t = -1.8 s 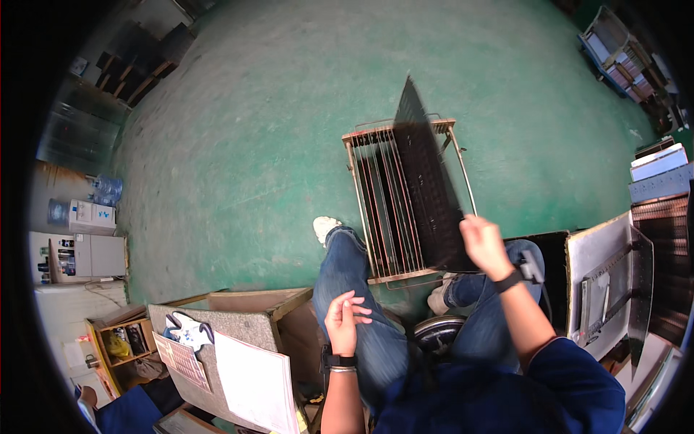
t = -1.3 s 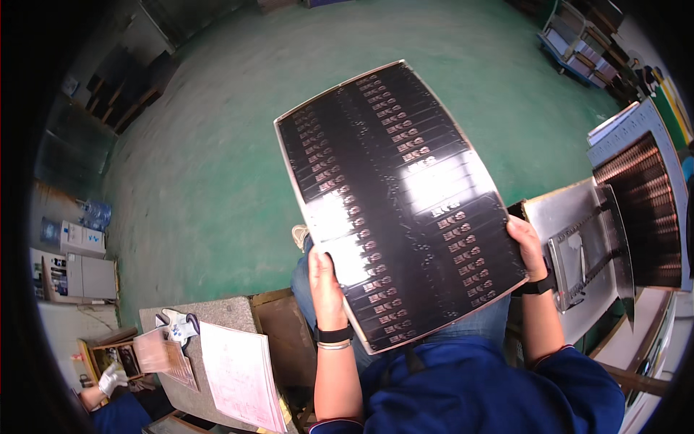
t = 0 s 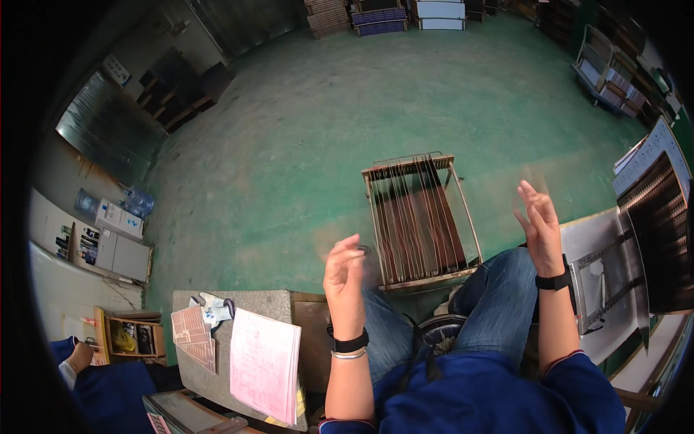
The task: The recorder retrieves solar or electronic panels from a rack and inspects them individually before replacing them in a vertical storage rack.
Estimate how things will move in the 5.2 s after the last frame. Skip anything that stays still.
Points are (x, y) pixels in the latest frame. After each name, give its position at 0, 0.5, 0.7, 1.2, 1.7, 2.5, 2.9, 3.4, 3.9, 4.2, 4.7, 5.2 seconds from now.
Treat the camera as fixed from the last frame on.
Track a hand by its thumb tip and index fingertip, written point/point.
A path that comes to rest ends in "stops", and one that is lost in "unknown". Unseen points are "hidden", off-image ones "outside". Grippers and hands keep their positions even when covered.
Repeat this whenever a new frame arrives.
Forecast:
black circuit panel with copper edges: (434, 212) (433, 210) (433, 206) (432, 208) (469, 268) (449, 156) (433, 197) (435, 201) (426, 206) (430, 213) hidden hidden
left hand: (360, 260)/(358, 255) (356, 262)/(352, 245) (356, 265)/(349, 248) (350, 264)/(342, 247) (363, 258)/(361, 252) (372, 267)/(371, 255) (371, 286)/(376, 279) stops
right hand: (532, 205)/(530, 197) (534, 208)/(526, 189) (535, 213)/(526, 195) (531, 220)/(525, 201) (526, 215)/(528, 207) (505, 227)/(502, 209) (456, 231)/(458, 217) (453, 223)/(454, 208) (442, 230)/(441, 214) (427, 249)/(428, 227) (427, 251)/(427, 242) (439, 230)/(441, 227)

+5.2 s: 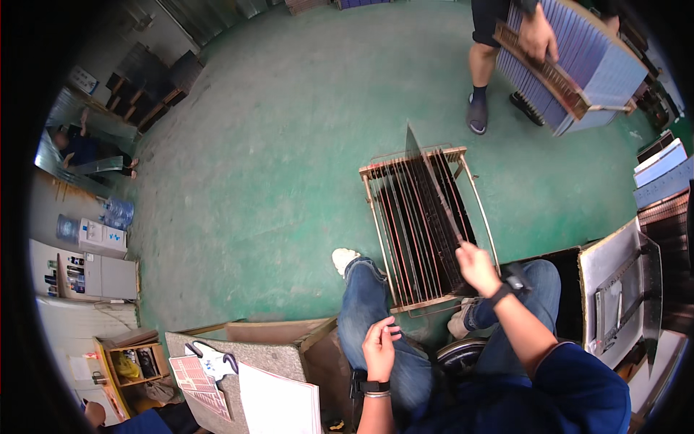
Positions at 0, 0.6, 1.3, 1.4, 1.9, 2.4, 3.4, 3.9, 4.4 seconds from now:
black circuit panel with copper edges: (436, 217) (458, 230) (484, 269) (506, 325) (491, 294) (496, 287) (452, 208) (434, 205) hidden
left hand: (387, 327)/(391, 319) (386, 340)/(381, 317) (329, 363)/(325, 358) (342, 363)/(340, 361) (357, 355)/(349, 344) (362, 338)/(364, 319) (418, 274)/(419, 271) (439, 275)/(431, 267) (436, 280)/(434, 271)
right hand: (461, 250)/(462, 244) (549, 278)/(536, 268) (599, 242)/(597, 228) (602, 234)/(602, 214) (603, 219)/(588, 208) (601, 237)/(592, 214) (482, 270)/(484, 248) (455, 261)/(453, 236) (474, 271)/(470, 255)

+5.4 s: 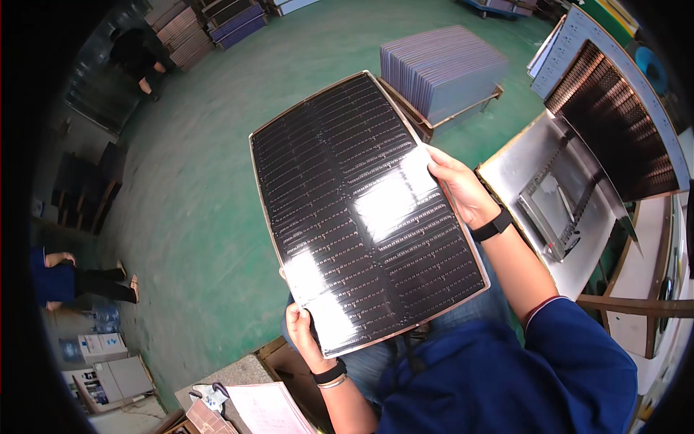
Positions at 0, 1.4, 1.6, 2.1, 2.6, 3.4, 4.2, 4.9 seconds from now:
black circuit panel with copper edges: (356, 215) (334, 202) (334, 203) (331, 199) (344, 164) (318, 195) hidden hidden
black circuit panel with copper edges: hidden hidden hidden hidden hidden hidden (302, 217) (351, 211)
left hand: (303, 311)/(305, 308) (283, 283)/(274, 269) (286, 283)/(277, 271) (283, 274)/(276, 263) (332, 258)/(331, 252) (356, 246)/(346, 240) (305, 266)/(305, 264) (293, 300)/(303, 299)
right hand: (428, 161)/(412, 144) (445, 165)/(432, 155) (445, 167)/(432, 157) (448, 189)/(427, 171) (398, 214)/(395, 200) (355, 228)/(345, 205) (396, 221)/(392, 208) (425, 160)/(411, 143)

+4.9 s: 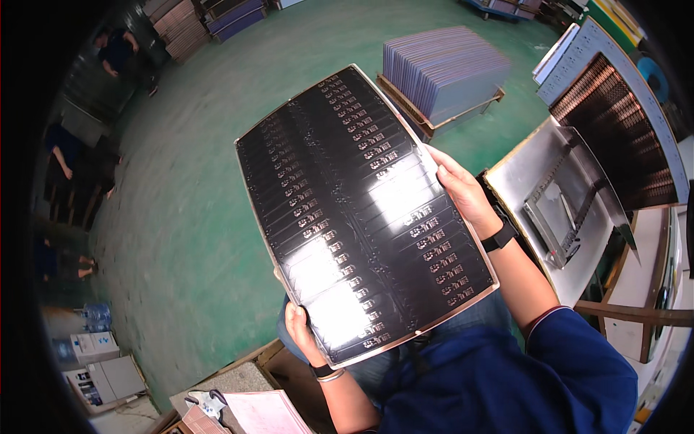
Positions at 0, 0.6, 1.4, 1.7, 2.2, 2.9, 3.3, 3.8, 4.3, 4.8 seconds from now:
black circuit panel with copper edges: (356, 215) (324, 194) (354, 200) (352, 200) (349, 201) (332, 193) (328, 194) (324, 206) hidden hidden
black circuit panel with copper edges: hidden hidden hidden hidden hidden hidden hidden hidden (298, 223) (363, 219)
left hand: (295, 308)/(305, 306) (265, 290)/(259, 280) (283, 293)/(275, 276) (289, 296)/(283, 278) (284, 282)/(278, 271) (339, 267)/(339, 260) (351, 256)/(341, 246) (355, 259)/(349, 256) (314, 286)/(312, 280) (307, 317)/(309, 316)
right hand: (439, 165)/(422, 146) (451, 180)/(437, 165) (461, 172)/(451, 157) (461, 173)/(452, 158) (472, 185)/(450, 160) (376, 236)/(374, 214) (363, 225)/(354, 199) (378, 248)/(366, 229) (404, 235)/(399, 219) (444, 177)/(430, 161)

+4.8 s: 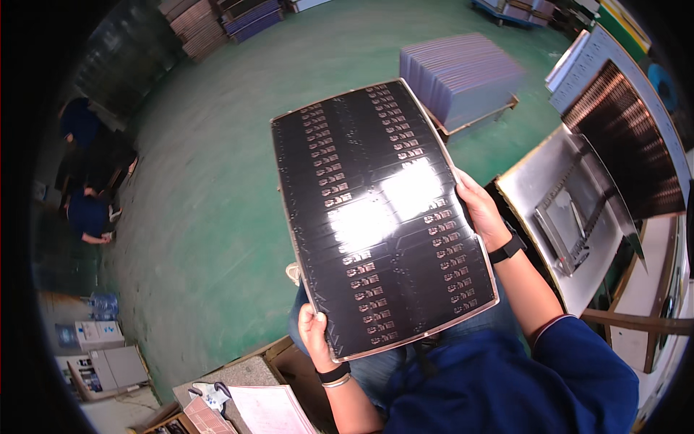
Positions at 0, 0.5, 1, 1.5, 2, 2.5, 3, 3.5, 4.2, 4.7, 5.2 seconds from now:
black circuit panel with copper edges: (377, 219) (382, 216) (414, 291) (368, 208) (371, 203) (374, 191) (340, 197) (340, 196) (334, 199) hidden hidden
black circuit panel with copper edges: hidden hidden hidden hidden hidden hidden hidden hidden hidden (323, 213) (342, 224)
left hand: (318, 313)/(320, 313) (288, 311)/(317, 301) (296, 282)/(292, 278) (297, 291)/(288, 272) (301, 287)/(289, 267) (325, 260)/(317, 249) (351, 266)/(350, 260) (361, 257)/(353, 253) (366, 261)/(357, 260) (357, 260)/(355, 259) (298, 325)/(306, 310)
right hand: (456, 181)/(443, 166) (475, 183)/(458, 163) (479, 187)/(472, 178) (480, 182)/(470, 166) (480, 177)/(468, 154) (458, 235)/(447, 222) (385, 243)/(384, 223) (381, 235)/(380, 215) (372, 234)/(366, 209) (383, 257)/(373, 242) (429, 176)/(409, 170)

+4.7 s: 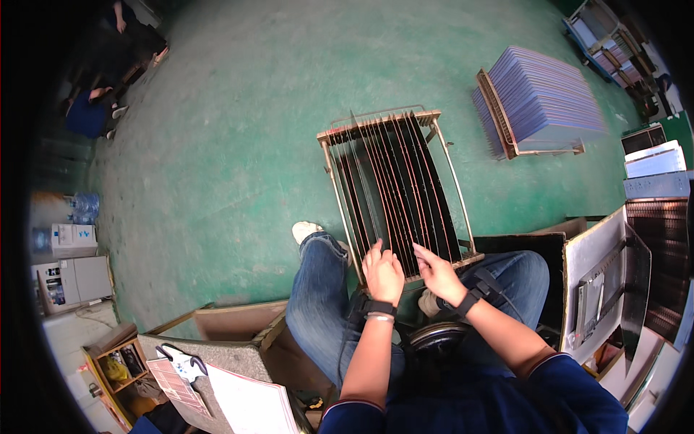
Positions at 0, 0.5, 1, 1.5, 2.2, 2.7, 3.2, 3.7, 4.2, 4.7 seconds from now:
black circuit panel with copper edges: (370, 190) (427, 243) (473, 247) (483, 191) (487, 240) (479, 244) (459, 262) (467, 252) (446, 187) (406, 193)
left hand: (393, 258)/(390, 255) (331, 349)/(339, 325) (345, 345)/(357, 330) (348, 327)/(337, 316) (346, 318)/(340, 298) (342, 306)/(337, 288) (337, 298)/(331, 258) (349, 304)/(359, 279) (366, 262)/(365, 256) (382, 256)/(371, 234)
right hand: (421, 264)/(416, 243) (530, 224)/(509, 203) (569, 255)/(559, 221) (573, 263)/(571, 245) (576, 262)/(579, 251) (572, 264)/(571, 250) (547, 307)/(529, 287) (546, 291)/(530, 275) (480, 282)/(478, 264) (442, 258)/(444, 231)

